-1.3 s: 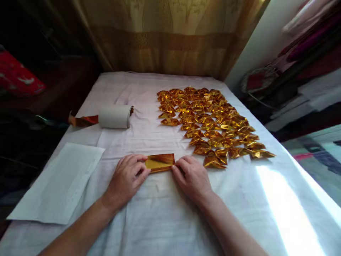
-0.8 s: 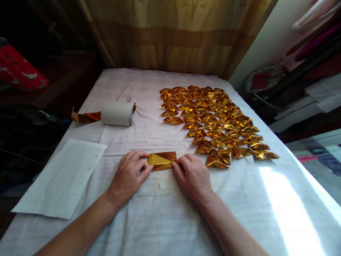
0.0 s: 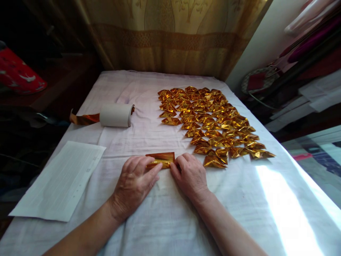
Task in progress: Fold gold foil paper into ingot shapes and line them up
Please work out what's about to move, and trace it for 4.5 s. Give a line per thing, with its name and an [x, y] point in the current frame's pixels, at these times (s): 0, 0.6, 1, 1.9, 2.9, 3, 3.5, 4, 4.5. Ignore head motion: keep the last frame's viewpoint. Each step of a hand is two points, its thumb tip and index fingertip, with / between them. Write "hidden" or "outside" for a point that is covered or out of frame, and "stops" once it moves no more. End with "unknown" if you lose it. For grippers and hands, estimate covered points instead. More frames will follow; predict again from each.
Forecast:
gold foil paper sheet: [160, 160] [160, 159] [160, 159] [160, 160] [161, 154] [160, 154] [166, 152] [156, 155] [156, 157]
left hand: [155, 174]/[161, 165] [165, 187]/[165, 168] [164, 187]/[164, 169] [150, 180]/[155, 170] [152, 180]/[153, 165] [151, 179]/[152, 165] [148, 180]/[150, 166] [163, 189]/[161, 165] [152, 185]/[152, 169]
right hand: [173, 161]/[177, 167] [173, 161]/[177, 167] [172, 162]/[172, 161] [174, 163]/[170, 165] [154, 180]/[154, 160] [155, 181]/[155, 160] [165, 175]/[171, 156] [158, 182]/[162, 159] [158, 181]/[162, 160]

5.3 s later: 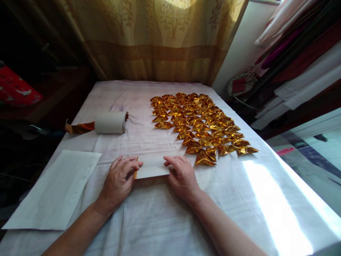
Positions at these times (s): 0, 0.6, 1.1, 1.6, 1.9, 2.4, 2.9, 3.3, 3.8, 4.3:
left hand: [135, 170]/[138, 171] [148, 182]/[154, 169] [141, 177]/[150, 170] [141, 178]/[149, 173] [142, 180]/[146, 179] [144, 174]/[142, 176] [143, 172]/[138, 175] [143, 176]/[149, 171] [150, 187]/[154, 176] [142, 189]/[147, 177]
right hand: [171, 170]/[162, 160] [162, 174]/[157, 167] [160, 177]/[151, 169] [163, 169]/[159, 167] [163, 176]/[159, 171] [164, 170]/[165, 172] [165, 168]/[166, 171] [164, 168]/[164, 168] [165, 168]/[164, 169] [154, 171]/[162, 168]

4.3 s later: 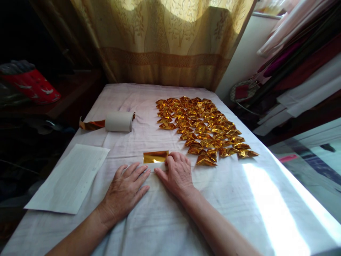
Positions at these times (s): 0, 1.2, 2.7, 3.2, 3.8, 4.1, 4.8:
left hand: [146, 183]/[151, 173] [142, 172]/[144, 174] [152, 180]/[154, 167] [149, 175]/[150, 174] [148, 175]/[154, 165] [157, 187]/[159, 170] [156, 187]/[158, 170]
right hand: [157, 168]/[165, 166] [168, 168]/[167, 169] [174, 178]/[160, 167] [163, 171]/[162, 172] [161, 162]/[163, 165] [161, 161]/[163, 165] [160, 163]/[163, 162]

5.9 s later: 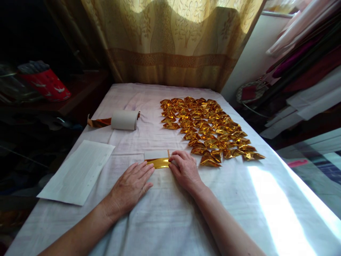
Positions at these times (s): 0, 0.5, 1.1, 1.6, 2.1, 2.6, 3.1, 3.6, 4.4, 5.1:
left hand: [150, 183]/[154, 170] [139, 180]/[141, 172] [149, 167]/[153, 165] [158, 176]/[160, 169] [158, 174]/[156, 175] [157, 174]/[158, 174] [155, 170]/[153, 172] [155, 169]/[152, 172] [154, 170]/[152, 170] [157, 171]/[159, 168]
right hand: [171, 163]/[169, 161] [171, 163]/[168, 162] [171, 161]/[168, 158] [167, 163]/[163, 164] [161, 170]/[160, 172] [161, 173]/[161, 174] [163, 168]/[165, 172] [163, 167]/[165, 171] [166, 166]/[165, 169] [171, 165]/[163, 162]

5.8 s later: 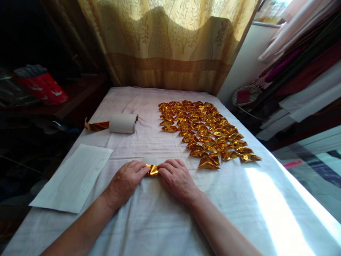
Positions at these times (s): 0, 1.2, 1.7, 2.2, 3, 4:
left hand: [142, 172]/[151, 170] [151, 184]/[160, 174] [151, 187]/[159, 176] [151, 186]/[159, 176] [147, 175]/[151, 170] [150, 177]/[155, 171]
right hand: [160, 173]/[158, 174] [163, 170]/[166, 173] [162, 170]/[166, 173] [166, 168]/[165, 170] [160, 176]/[160, 174] [159, 178]/[160, 172]

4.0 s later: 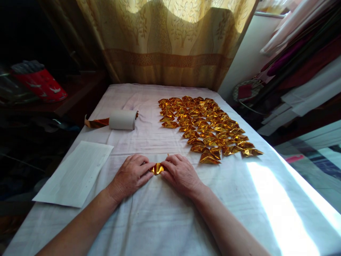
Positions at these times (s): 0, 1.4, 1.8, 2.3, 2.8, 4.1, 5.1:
left hand: [151, 172]/[156, 166] [151, 165]/[155, 161] [152, 165]/[154, 161] [148, 167]/[154, 163] [151, 169]/[154, 163] [153, 169]/[157, 169] [153, 175]/[152, 177]
right hand: [160, 173]/[161, 167] [164, 160]/[160, 154] [160, 171]/[159, 156] [166, 174]/[165, 159] [164, 174]/[164, 159] [171, 173]/[160, 170] [160, 180]/[158, 180]

